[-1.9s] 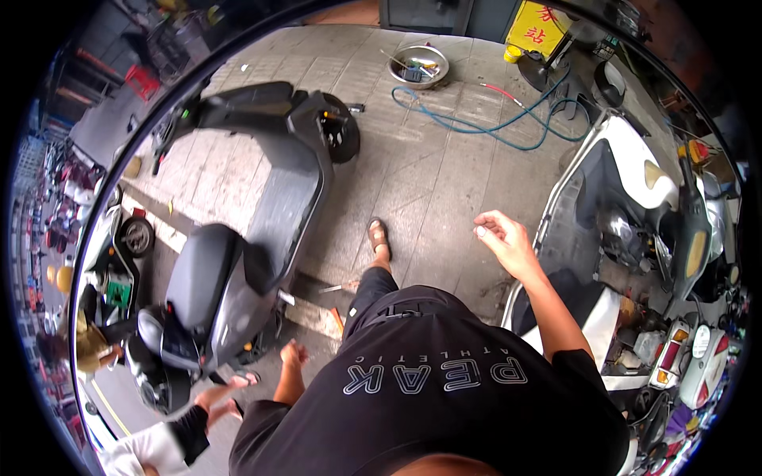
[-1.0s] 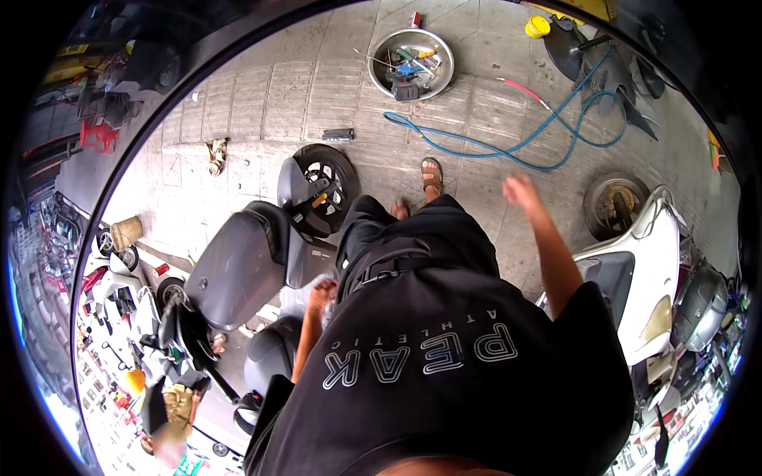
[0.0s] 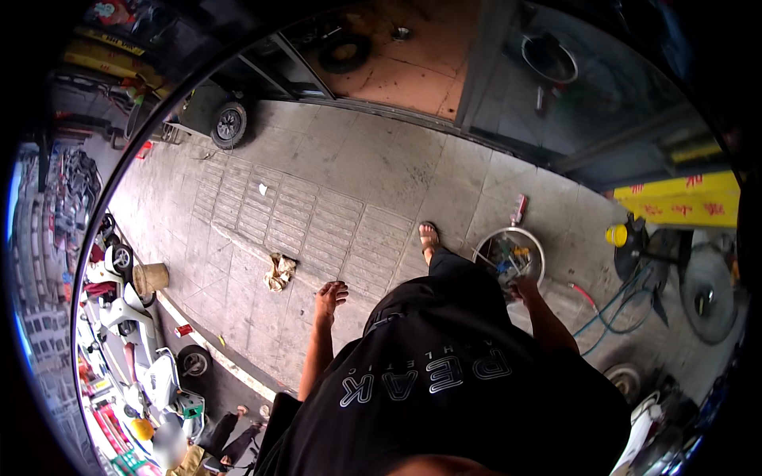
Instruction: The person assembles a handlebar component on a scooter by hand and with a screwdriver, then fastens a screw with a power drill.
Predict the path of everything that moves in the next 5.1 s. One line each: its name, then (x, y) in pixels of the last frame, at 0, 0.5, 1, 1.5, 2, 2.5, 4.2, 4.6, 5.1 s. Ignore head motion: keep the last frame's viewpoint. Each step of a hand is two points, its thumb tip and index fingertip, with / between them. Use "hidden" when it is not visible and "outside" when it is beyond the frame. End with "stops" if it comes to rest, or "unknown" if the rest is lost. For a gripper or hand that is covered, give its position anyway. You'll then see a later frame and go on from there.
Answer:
left hand: (338, 282)/(344, 283) (296, 215)/(299, 217) (319, 67)/(323, 69) (396, 5)/(394, 7) outside outside outside/(594, 1) (637, 14)/(635, 16) (662, 41)/(663, 43)
right hand: (510, 276)/(510, 280) (461, 140)/(460, 146) (458, 118)/(457, 124) (465, 80)/(462, 82) (528, 35)/(526, 38) (502, 54)/(497, 55) outside outside outside

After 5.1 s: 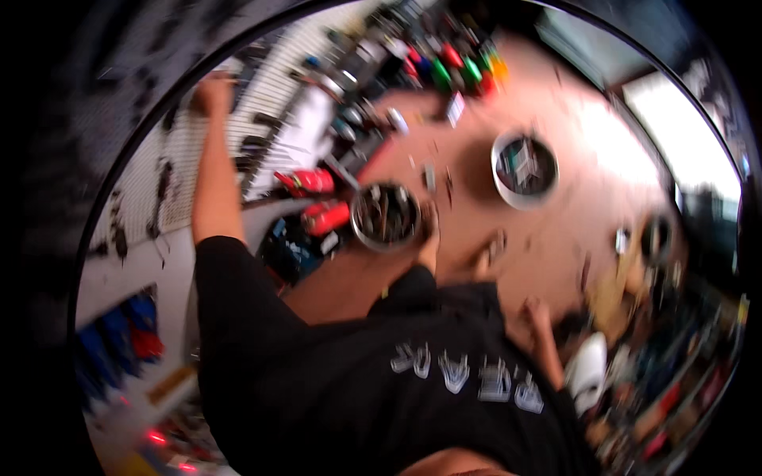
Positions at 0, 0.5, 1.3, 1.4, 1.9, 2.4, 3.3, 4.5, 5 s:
black-handled screwdriver: hidden hidden hidden hidden hidden (393, 94) (666, 211) hidden hidden
left hand: (229, 65)/(223, 74) (227, 75)/(213, 75) (239, 45)/(238, 44) (262, 17)/(262, 19) outside (382, 80)/(388, 78) (667, 215)/(662, 215) unknown
right hand: (528, 298)/(523, 304) (528, 308)/(526, 310) (505, 307)/(501, 308) (507, 302)/(503, 303) (515, 324)/(511, 323) (521, 313)/(517, 315) (669, 221)/(665, 219) unknown

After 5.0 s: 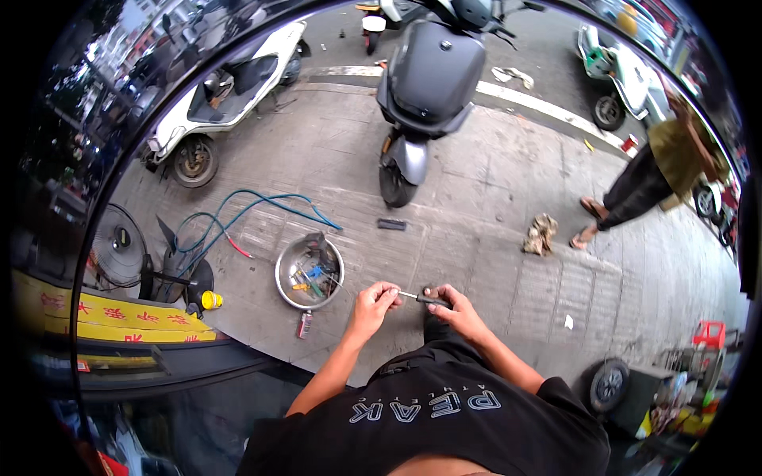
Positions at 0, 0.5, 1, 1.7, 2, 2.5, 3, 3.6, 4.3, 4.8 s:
black-handled screwdriver: (425, 299) (339, 179) (305, 79) (313, 6) outside outside outside outside stops
left hand: (394, 293)/(398, 295) (312, 196)/(318, 200) (290, 74)/(294, 77) (290, 29)/(293, 31) outside outside outside outside stops
right hand: (430, 304)/(431, 301) (344, 171)/(345, 170) (313, 84)/(316, 85) (308, 7)/(310, 9) outside outside outside outside outside outside

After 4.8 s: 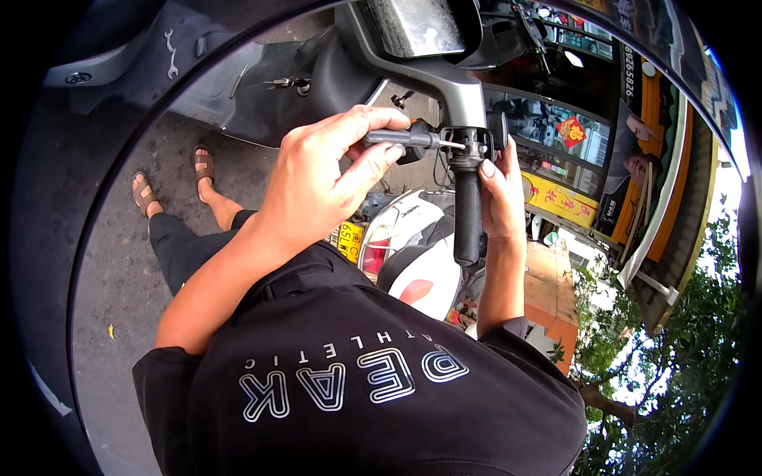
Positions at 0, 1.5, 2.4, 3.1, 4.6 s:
black-handled screwdriver: (413, 139) (435, 138) (441, 140) (445, 139) (402, 233)
black handlebar switch housing: (498, 130) (487, 128) (482, 129) (481, 134) (479, 143)
left hand: (389, 149)/(393, 124) (422, 135)/(416, 123) (430, 142)/(424, 128) (428, 144)/(429, 131) (470, 177)/(465, 195)
right hand: (479, 163)/(487, 123) (469, 161)/(476, 121) (465, 167)/(468, 120) (470, 177)/(469, 128) (490, 156)/(478, 139)

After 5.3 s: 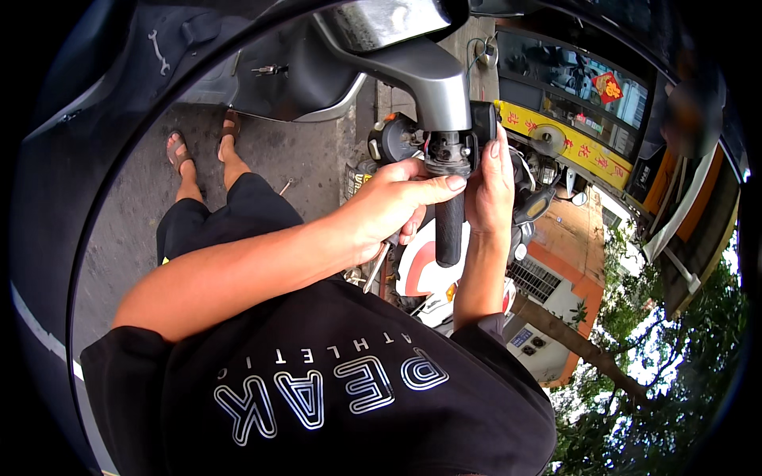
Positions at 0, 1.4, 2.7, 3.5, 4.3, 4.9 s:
black-handled screwdriver: (381, 256) (398, 223) (156, 197) (409, 151) (415, 166) (415, 162)
left hand: (457, 178)/(448, 188) (457, 177)/(445, 165) (154, 195)/(156, 174) (382, 165)/(380, 139) (400, 184)/(394, 158) (405, 171)/(396, 154)
right hand: (494, 141)/(481, 115) (464, 181)/(491, 114) (464, 173)/(486, 110) stops

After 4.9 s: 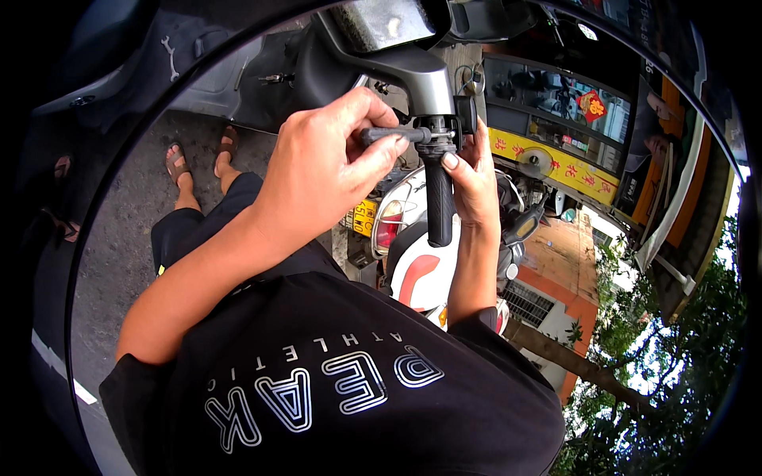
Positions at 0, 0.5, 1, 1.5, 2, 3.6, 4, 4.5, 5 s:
black-handled screwdriver: (405, 134) (416, 130) (422, 129) (433, 132) hidden (268, 124) (329, 148) (387, 209) (445, 236)
left hand: (396, 142)/(388, 128) (401, 140)/(404, 123) (399, 136)/(399, 116) (407, 138)/(410, 119) (411, 149)/(412, 124) (263, 148)/(271, 113) (333, 163)/(327, 131) (383, 202)/(389, 193) (383, 102)/(386, 86)

